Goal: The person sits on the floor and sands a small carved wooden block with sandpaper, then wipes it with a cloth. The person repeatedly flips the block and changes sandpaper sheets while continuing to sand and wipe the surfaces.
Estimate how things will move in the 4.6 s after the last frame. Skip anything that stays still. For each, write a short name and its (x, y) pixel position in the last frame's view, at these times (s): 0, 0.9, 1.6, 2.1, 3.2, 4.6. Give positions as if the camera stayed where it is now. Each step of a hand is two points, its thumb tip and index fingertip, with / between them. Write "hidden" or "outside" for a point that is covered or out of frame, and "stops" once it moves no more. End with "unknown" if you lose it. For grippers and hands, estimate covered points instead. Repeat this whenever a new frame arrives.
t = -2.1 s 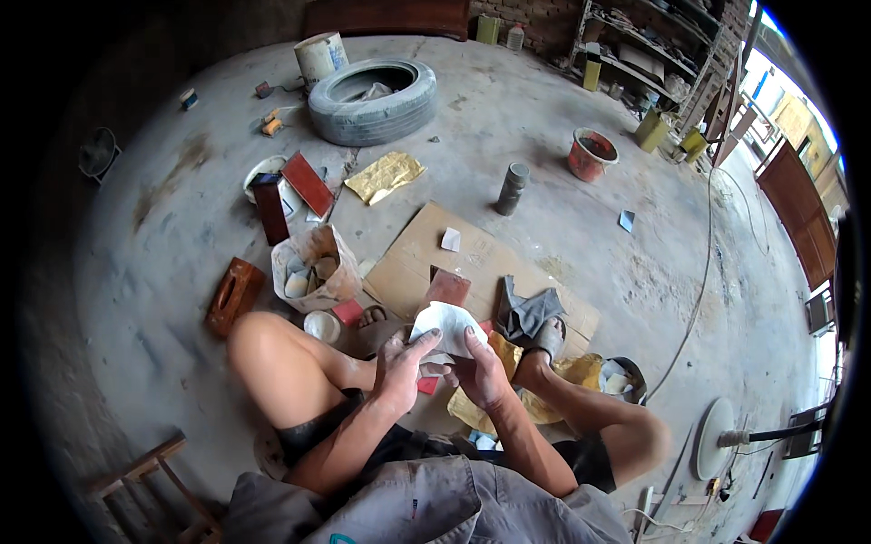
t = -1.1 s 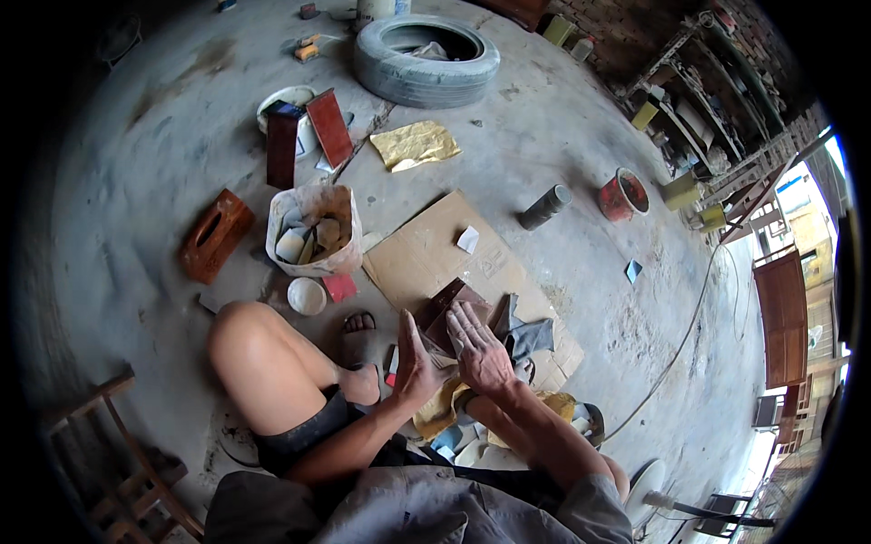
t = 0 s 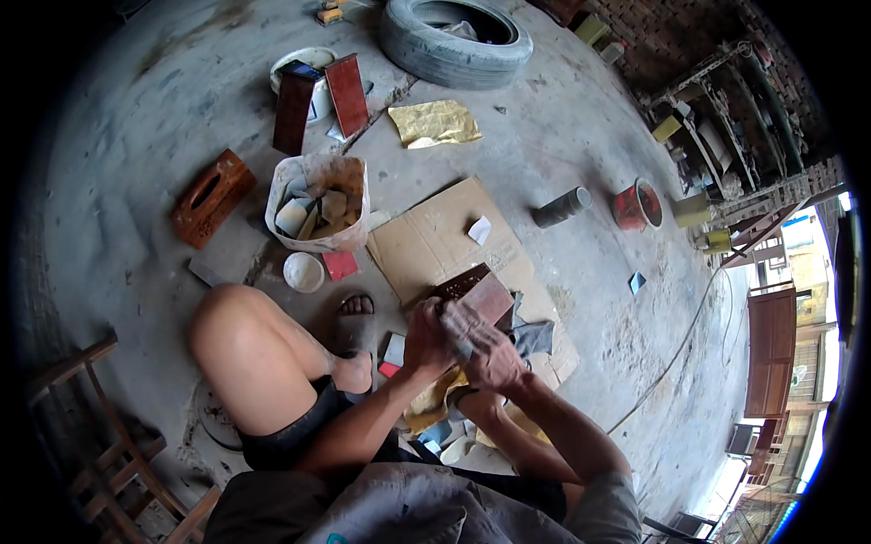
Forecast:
carved reddish wooden box: (472, 302) (480, 300) (472, 302) (470, 301) (459, 311) (454, 304)
folded gray and tan sandpaper: (463, 343) (494, 333) (483, 351) (496, 321) (457, 346) (465, 300)
left hand: (468, 336)/(440, 299) (467, 325)/(443, 296) (469, 338)/(436, 294) (468, 340)/(432, 297) (444, 341)/(418, 312) (448, 339)/(422, 313)
right hand: (471, 343)/(460, 311) (479, 340)/(475, 304) (479, 353)/(473, 324) (480, 339)/(489, 305) (452, 343)/(473, 311) (452, 313)/(473, 282)

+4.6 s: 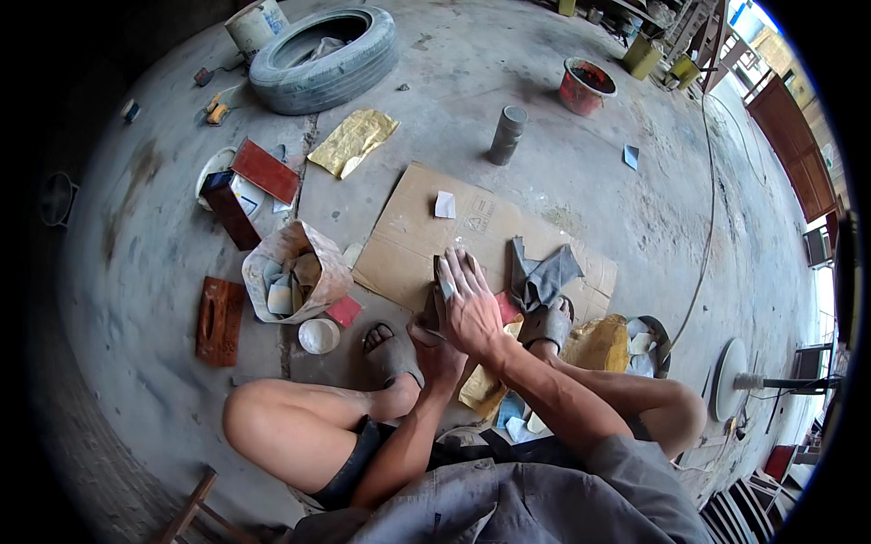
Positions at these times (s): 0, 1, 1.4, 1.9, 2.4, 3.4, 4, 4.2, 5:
folded gray and tan sandpaper: (449, 286) (479, 296) (466, 321) (466, 308) (470, 297) (465, 329) (460, 325) (460, 309) (458, 296)
right hand: (444, 304)/(447, 265) (473, 313)/(475, 277) (461, 329)/(466, 290) (458, 319)/(467, 283) (457, 311)/(465, 277) (456, 330)/(464, 293) (454, 326)/(459, 289) (452, 321)/(457, 283) (452, 315)/(455, 274)

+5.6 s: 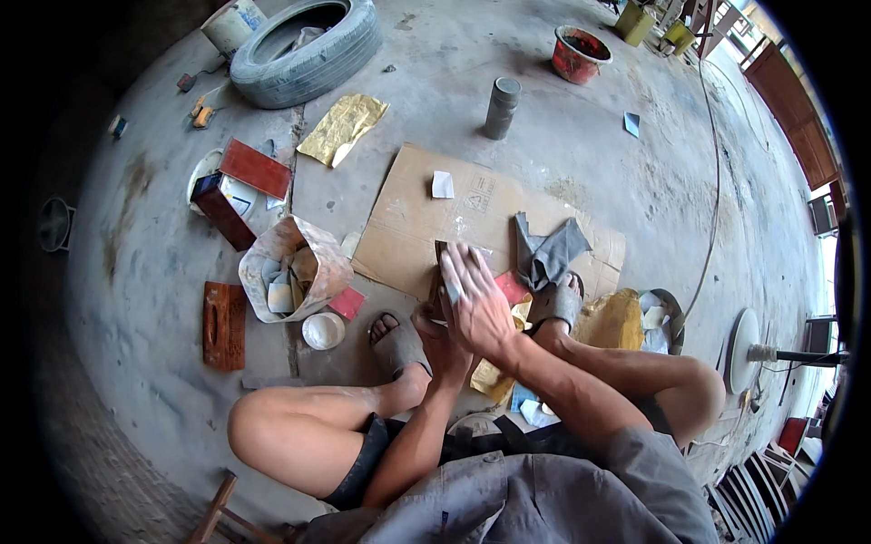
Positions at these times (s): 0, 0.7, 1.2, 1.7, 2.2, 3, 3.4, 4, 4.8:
folded gray and tan sandpaper: (455, 286) (452, 280) (455, 278) (456, 303) (456, 308) (461, 291) (467, 309) (476, 310) (474, 298)
right hand: (448, 298)/(449, 254) (447, 295)/(446, 254) (449, 294)/(450, 253) (454, 311)/(456, 265) (451, 311)/(455, 270) (455, 301)/(462, 263) (459, 306)/(466, 267) (467, 312)/(475, 273) (466, 311)/(472, 276)

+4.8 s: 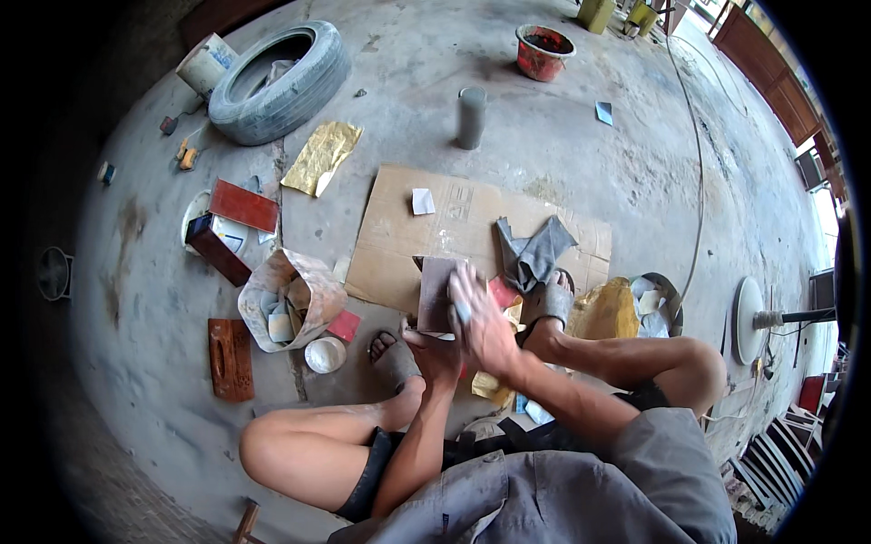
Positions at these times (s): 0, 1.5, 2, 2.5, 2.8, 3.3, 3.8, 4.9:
carved reddish wooden box: (440, 292) (532, 408) (531, 402) (533, 397) (527, 395) (522, 404) (501, 405) (519, 373)
folded gray and tan sandpaper: (463, 307) (604, 437) (585, 460) (566, 469) (550, 474) (540, 452) (586, 405) (570, 440)
left hand: (450, 320)/(415, 313) (533, 457)/(473, 405) (544, 466)/(480, 407) (540, 461)/(492, 410) (537, 461)/(487, 410) (538, 463)/(478, 423) (517, 456)/(454, 420) (547, 423)/(472, 364)
right hand: (456, 321)/(458, 287) (592, 451)/(573, 421) (587, 458)/(557, 433) (566, 462)/(536, 436) (551, 460)/(526, 428) (533, 460)/(521, 405) (564, 425)/(557, 379) (553, 457)/(538, 409)

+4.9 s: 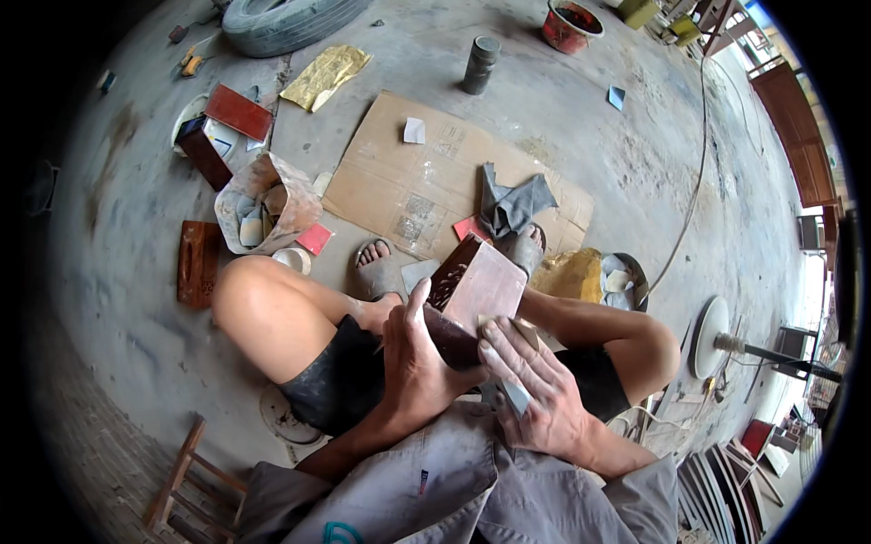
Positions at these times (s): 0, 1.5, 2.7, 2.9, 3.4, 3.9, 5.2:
carved reddish wooden box: (470, 299) (439, 334) (455, 344) (457, 345) (451, 350) (449, 351) (448, 336)
folded gray and tan sandpaper: (512, 378) (502, 338) (573, 293) (570, 320) (563, 321) hidden (542, 321)
left hand: (491, 360)/(424, 278) (455, 390)/(393, 338) (465, 401)/(400, 344) (467, 404)/(400, 344) (471, 409)/(407, 354) (473, 413)/(414, 362) (481, 397)/(427, 328)
right hand: (492, 395)/(483, 336) (496, 356)/(495, 296) (570, 307)/(565, 287) (568, 324)/(572, 311) (558, 350)/(554, 331) (522, 396)/(521, 379) (515, 375)/(488, 352)

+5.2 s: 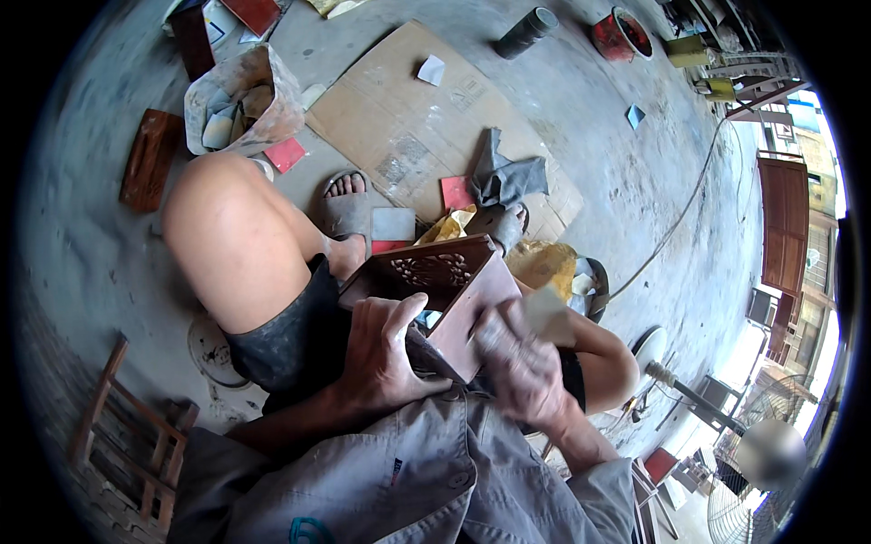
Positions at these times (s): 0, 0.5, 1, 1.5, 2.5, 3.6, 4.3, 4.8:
carved reddish wooden box: (435, 307) (438, 304) (434, 307) (426, 305) (426, 311) (420, 293) (411, 302) (412, 288)
folded gray and tan sandpaper: (539, 317) (533, 313) (535, 308) (532, 283) (524, 250) (480, 317) (517, 288) (457, 327)
left hand: (450, 377)/(422, 295) (453, 375)/(418, 296) (447, 372)/(417, 301) (451, 375)/(419, 301) (445, 382)/(413, 313) (430, 373)/(374, 309) (427, 357)/(363, 302) (417, 340)/(342, 273)
right hand: (494, 363)/(477, 335) (478, 374)/(465, 340) (484, 371)/(471, 337) (477, 370)/(465, 315) (493, 297)/(489, 251) (455, 350)/(447, 303) (467, 357)/(463, 306) (453, 365)/(445, 318)

